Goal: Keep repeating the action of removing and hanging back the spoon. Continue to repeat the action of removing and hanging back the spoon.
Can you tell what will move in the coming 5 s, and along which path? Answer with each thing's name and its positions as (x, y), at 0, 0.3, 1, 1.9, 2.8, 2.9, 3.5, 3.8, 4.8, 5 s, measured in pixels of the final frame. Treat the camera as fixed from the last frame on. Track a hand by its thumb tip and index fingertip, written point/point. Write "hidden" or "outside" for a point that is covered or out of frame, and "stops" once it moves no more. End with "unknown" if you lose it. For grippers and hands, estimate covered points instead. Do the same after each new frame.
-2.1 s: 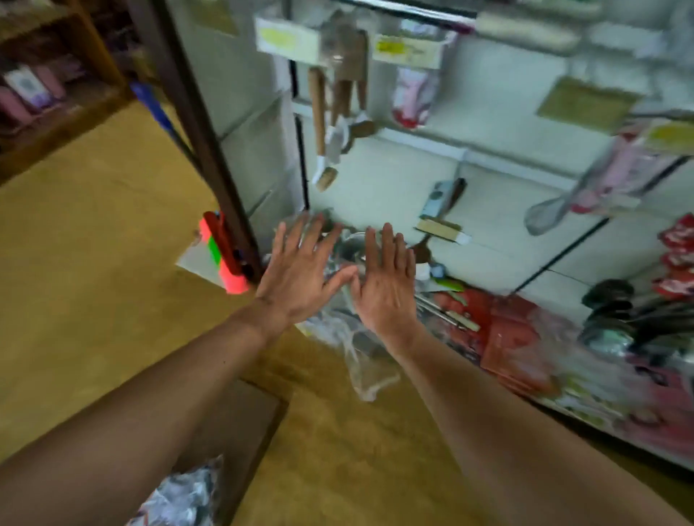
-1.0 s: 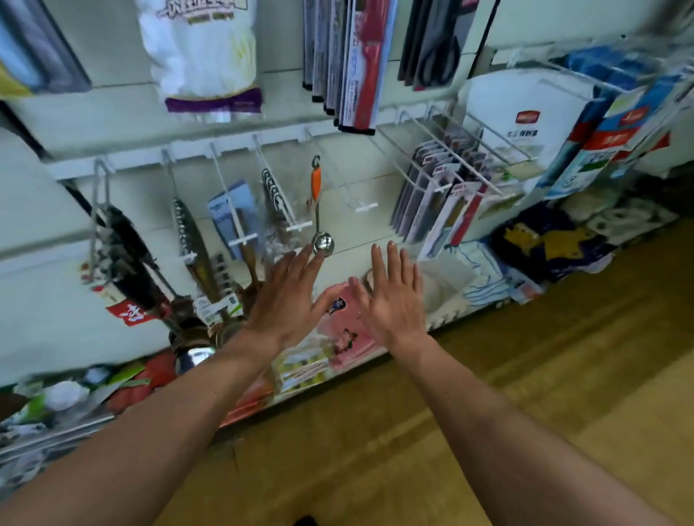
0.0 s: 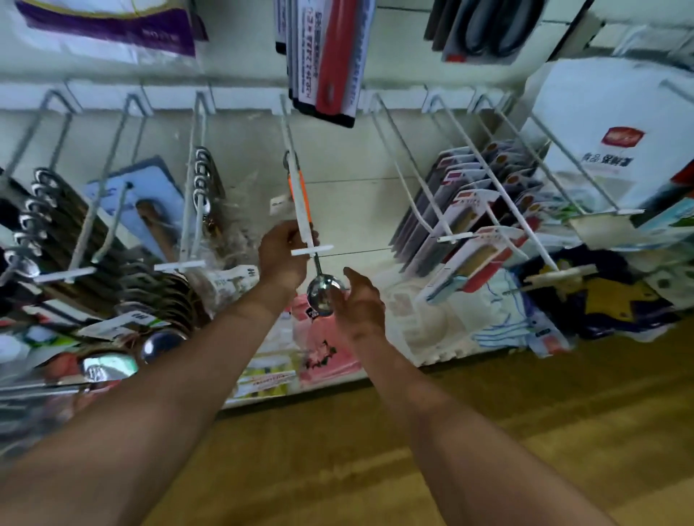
orange-handled steel ladle: (311, 239) (302, 266) (280, 344) outside hidden hidden outside outside outside outside
left hand: (319, 235)/(323, 235) (299, 264)/(308, 265) (277, 318)/(280, 298) outside unknown
right hand: (333, 285)/(344, 269) (308, 295)/(302, 289) (273, 360)/(266, 363) outside unknown

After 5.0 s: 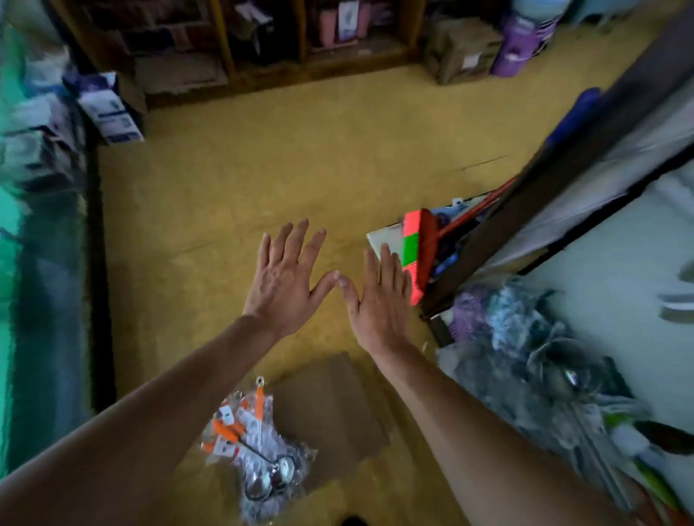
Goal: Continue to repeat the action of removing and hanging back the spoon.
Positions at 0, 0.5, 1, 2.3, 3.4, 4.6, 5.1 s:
steel ladle in plastic wrap: hidden hidden hidden hidden hidden outside (399, 451)
left hand: (337, 272)/(318, 237) outside/(676, 300) unknown
right hand: (344, 274)/(370, 251) outside unknown

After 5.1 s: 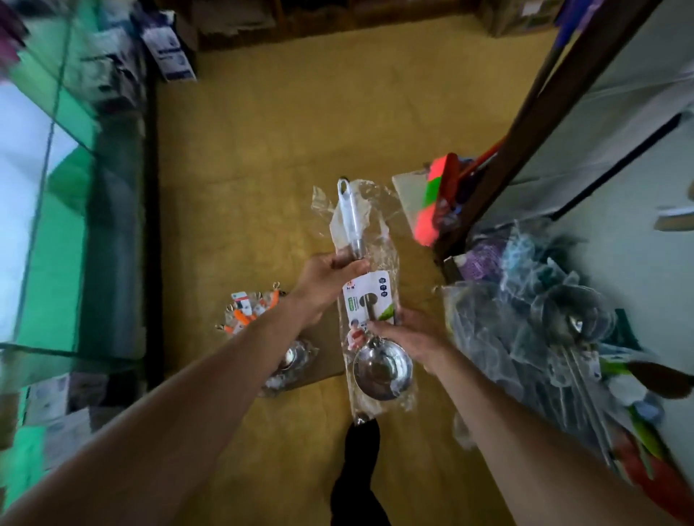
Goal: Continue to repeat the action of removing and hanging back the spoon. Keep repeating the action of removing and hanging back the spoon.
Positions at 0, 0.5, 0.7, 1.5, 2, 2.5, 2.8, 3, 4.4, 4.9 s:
steel ladle in plastic wrap: (365, 291) (339, 265) (337, 288) (341, 318) stops
left hand: (366, 266)/(366, 268) (338, 250)/(333, 252) (336, 273)/(332, 274) (333, 302)/(325, 300) (383, 230)/(373, 212) (670, 294)/(618, 256) outside unknown
right hand: (367, 329)/(368, 318) (339, 290)/(342, 288) (339, 308)/(342, 307) (344, 328)/(362, 325) (391, 237)/(418, 231) (653, 308)/outside outside unknown

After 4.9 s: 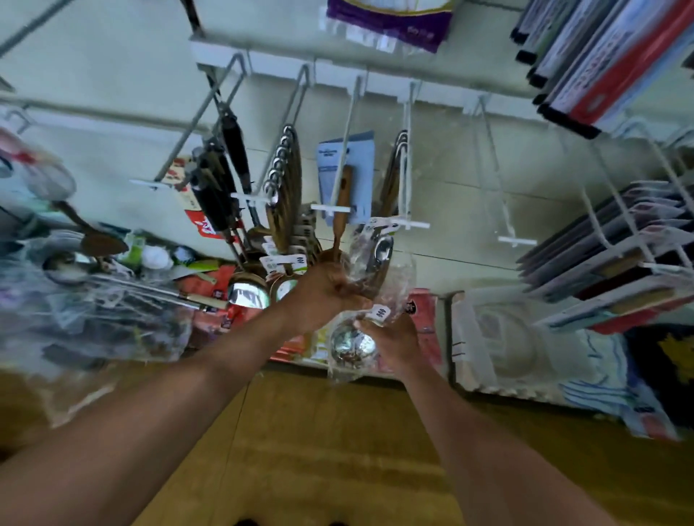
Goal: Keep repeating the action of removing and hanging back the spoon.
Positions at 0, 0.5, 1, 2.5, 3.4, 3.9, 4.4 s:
steel ladle in plastic wrap: (367, 302) (172, 326) outside outside outside outside outside
left hand: (367, 307)/(358, 302) (161, 324)/(162, 318) outside outside outside outside outside
right hand: (358, 325)/(367, 325) (179, 356)/(190, 344) outside outside outside outside outside

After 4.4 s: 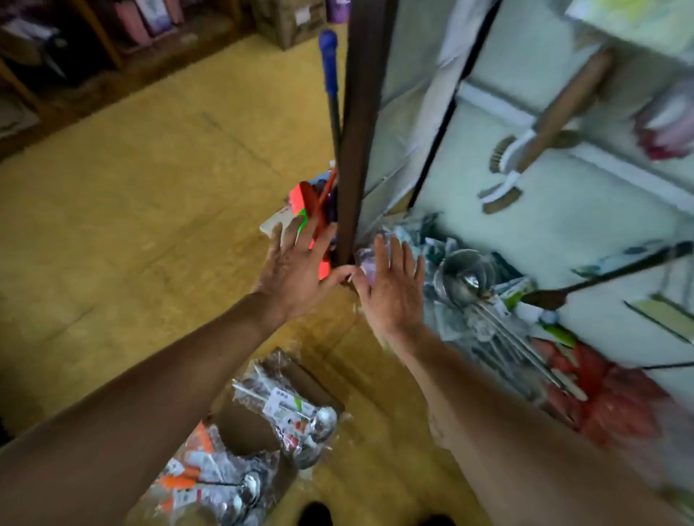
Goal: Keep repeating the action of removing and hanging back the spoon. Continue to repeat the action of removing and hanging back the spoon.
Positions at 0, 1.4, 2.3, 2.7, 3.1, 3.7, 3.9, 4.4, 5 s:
steel ladle with card label: outside outside outside outside outside outside outside outside (258, 454)
left hand: (350, 266)/(329, 228) outside outside outside outside outside outside outside (245, 439)/(241, 432)
right hand: (356, 267)/(382, 243) outside outside outside outside outside outside outside (261, 457)/(270, 443)

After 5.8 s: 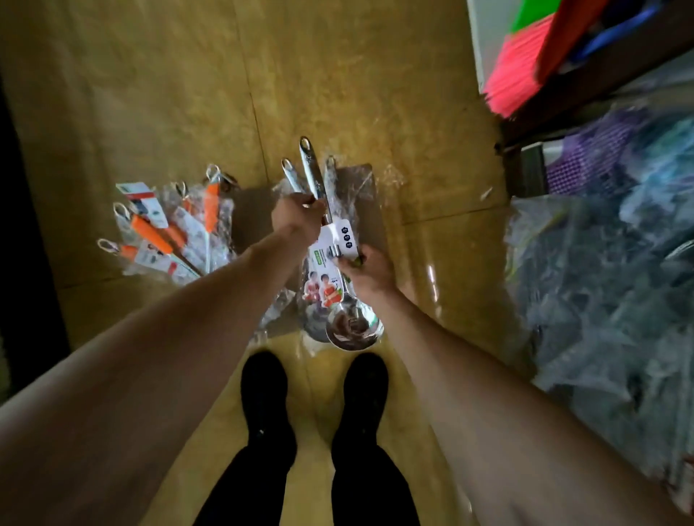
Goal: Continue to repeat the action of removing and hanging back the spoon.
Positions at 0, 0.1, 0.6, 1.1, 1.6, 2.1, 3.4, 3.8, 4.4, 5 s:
steel ladle with card label: (333, 241) (330, 246) (322, 241) (337, 256) (337, 256) hidden hidden hidden hidden hidden
left hand: (321, 196)/(314, 194) (319, 207)/(315, 208) (311, 202)/(309, 206) outside unknown
right hand: (331, 260)/(340, 260) (330, 261)/(343, 261) (333, 254)/(351, 262) (491, 75)/(531, 64) unknown

